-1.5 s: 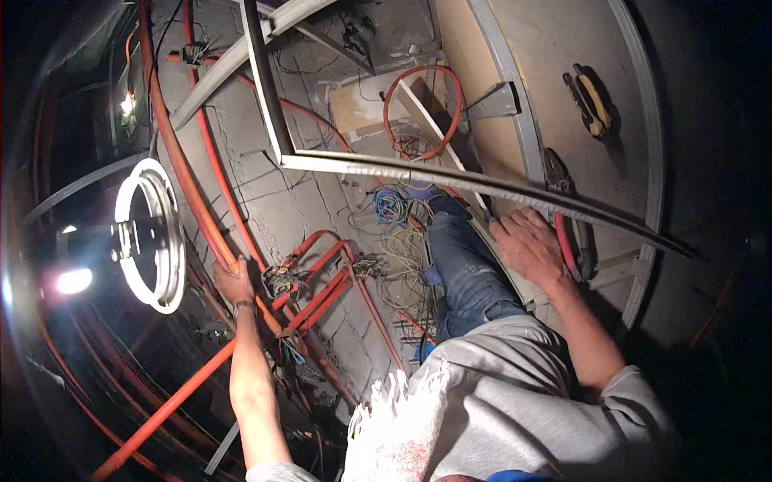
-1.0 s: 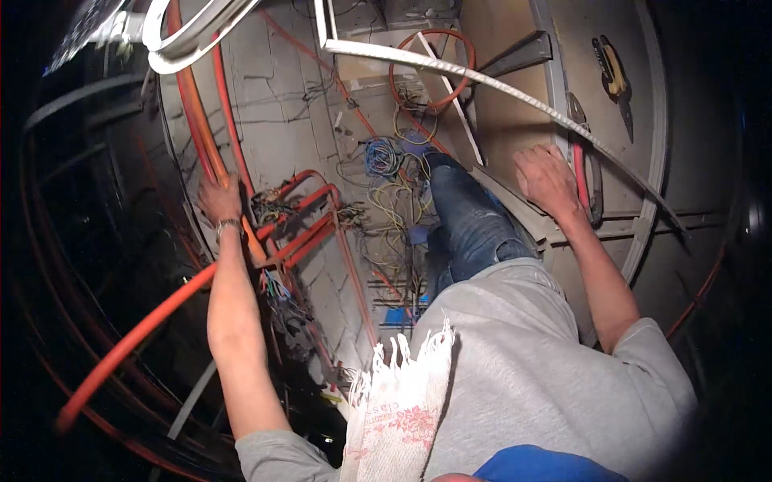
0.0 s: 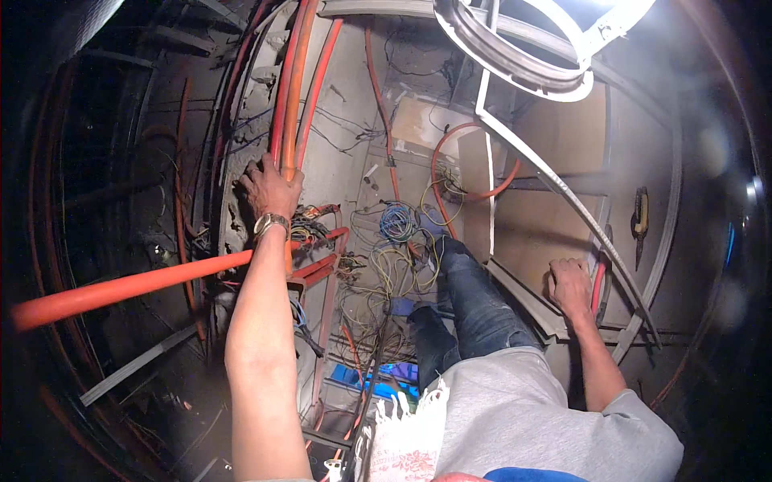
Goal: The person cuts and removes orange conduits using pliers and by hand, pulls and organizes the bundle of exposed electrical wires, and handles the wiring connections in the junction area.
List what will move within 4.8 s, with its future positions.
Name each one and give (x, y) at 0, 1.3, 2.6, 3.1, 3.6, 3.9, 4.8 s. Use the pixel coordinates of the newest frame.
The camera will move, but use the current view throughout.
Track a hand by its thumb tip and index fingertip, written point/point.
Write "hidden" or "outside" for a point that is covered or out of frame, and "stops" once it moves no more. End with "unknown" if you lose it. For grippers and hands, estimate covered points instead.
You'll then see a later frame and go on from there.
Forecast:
right hand: (554, 275)/(556, 270) (555, 275)/(557, 263) (313, 220)/(312, 218) (310, 212)/(310, 205) (307, 218)/(302, 207) (311, 218)/(299, 206) (313, 244)/(318, 237)

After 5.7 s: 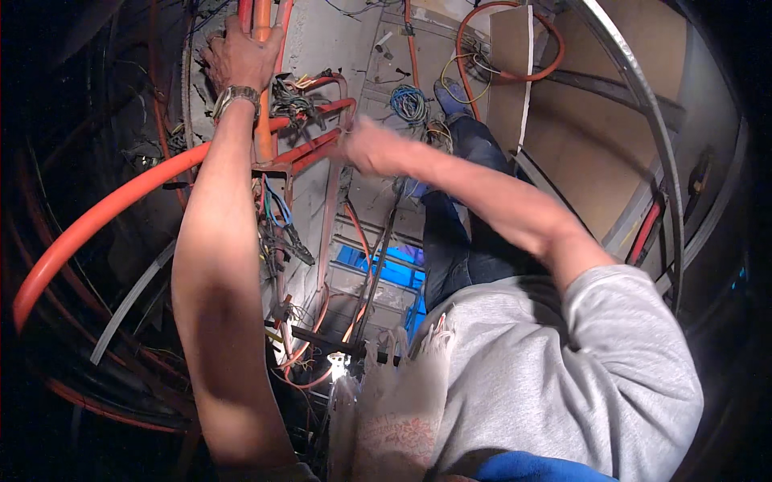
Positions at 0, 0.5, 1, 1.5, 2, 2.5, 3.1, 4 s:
right hand: (355, 161)/(348, 157) (305, 161)/(312, 158) (402, 213)/(376, 184) (313, 146)/(308, 152) (442, 215)/(440, 211) (349, 90)/(341, 74) (309, 99)/(305, 90) (286, 84)/(287, 87)

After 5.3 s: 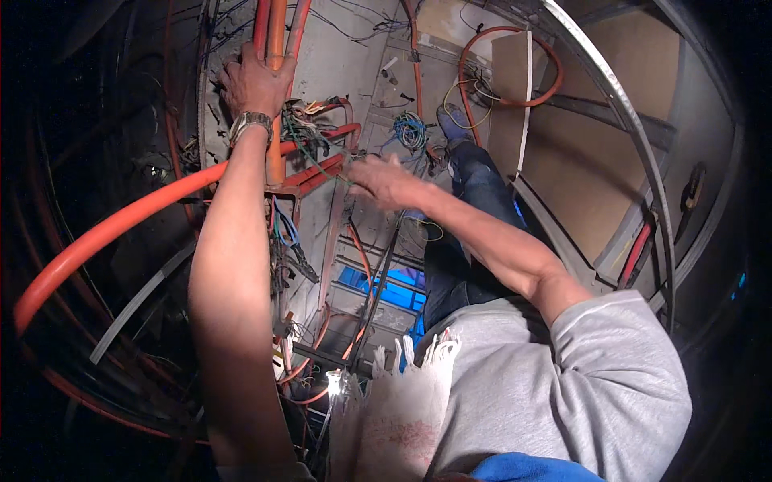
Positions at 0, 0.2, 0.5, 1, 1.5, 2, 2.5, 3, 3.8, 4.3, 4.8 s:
thin green wire: (316, 151) (311, 130) (317, 121) (349, 158) (387, 145) (434, 116) (356, 175) (356, 175) (356, 175) hidden hidden
right hand: (351, 189)/(348, 173) (342, 178)/(341, 147) (307, 166)/(311, 152) (386, 189)/(383, 176) (387, 210)/(386, 209) (390, 216)/(394, 216) (310, 105)/(295, 107) (302, 106)/(295, 112) (317, 145)/(318, 149) (321, 151)/(321, 141) (380, 179)/(374, 170)

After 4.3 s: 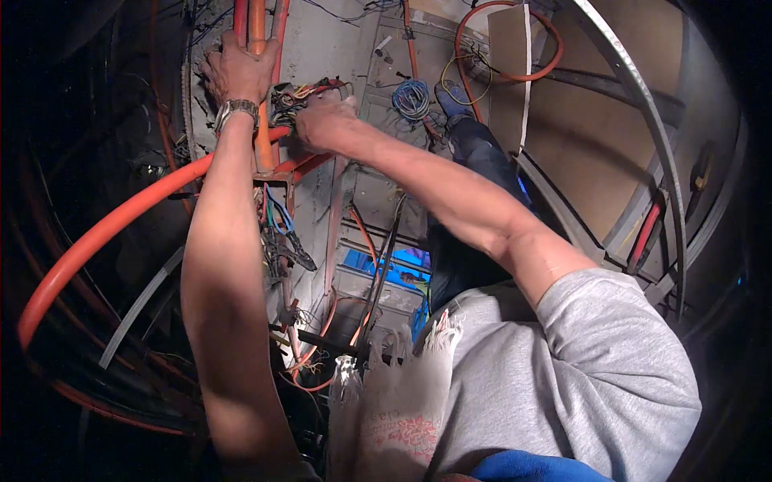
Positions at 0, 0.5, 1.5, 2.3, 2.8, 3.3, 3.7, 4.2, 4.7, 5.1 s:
thin black wire: hidden hidden hidden hidden (338, 151) (323, 142) (329, 140) (355, 203) (326, 193) (310, 179)
right hand: (310, 138)/(309, 128) (374, 162)/(367, 153) (311, 166)/(309, 167) (356, 202)/(348, 197) (375, 183)/(374, 179) (324, 144)/(335, 155) (348, 156)/(362, 161) (430, 227)/(426, 221) (348, 214)/(341, 197) (300, 179)/(301, 173)

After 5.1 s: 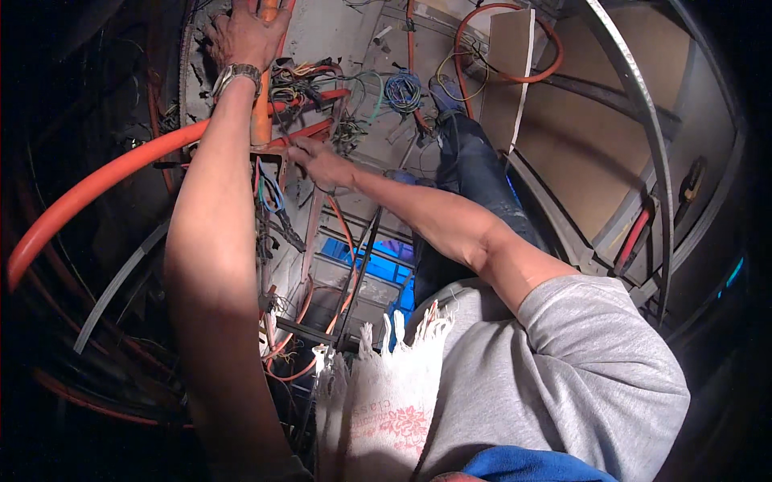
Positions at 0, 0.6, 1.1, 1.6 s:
thin black wire: (302, 157) (335, 166) (323, 128) (345, 188)
right hand: (292, 156)/(292, 150) (351, 185)/(348, 174) (325, 154)/(329, 156) (371, 221)/(367, 215)

